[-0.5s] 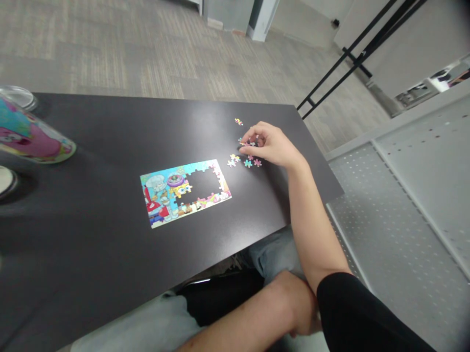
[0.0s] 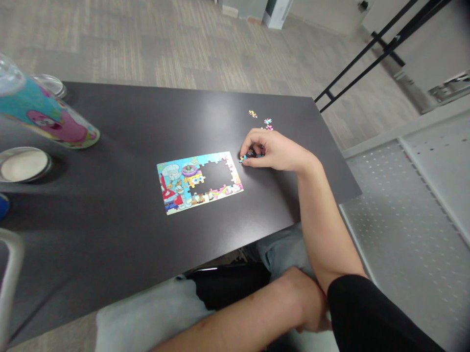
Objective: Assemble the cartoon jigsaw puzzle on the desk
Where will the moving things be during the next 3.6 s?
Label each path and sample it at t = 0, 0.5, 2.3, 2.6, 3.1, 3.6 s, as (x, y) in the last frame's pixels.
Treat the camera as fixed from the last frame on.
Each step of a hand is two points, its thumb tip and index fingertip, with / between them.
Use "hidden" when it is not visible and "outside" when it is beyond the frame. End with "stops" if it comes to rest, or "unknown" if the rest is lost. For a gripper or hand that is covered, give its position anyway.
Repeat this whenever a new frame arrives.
light blue puzzle piece: (242, 158) (215, 163) (205, 169) stops
left hand: (322, 337)/(318, 323) (315, 343)/(316, 331) (328, 330)/(327, 314) (332, 334)/(327, 320) unknown
right hand: (243, 169)/(245, 160) (210, 172)/(217, 161) (203, 171)/(202, 161) (220, 141)/(224, 137) (265, 120)/(261, 116) (253, 122)/(251, 115)

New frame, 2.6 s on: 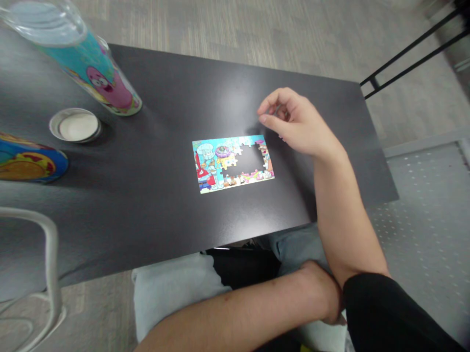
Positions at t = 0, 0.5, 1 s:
right hand: (256, 121)/(259, 118) (300, 105)/(296, 100) (286, 105)/(285, 97)

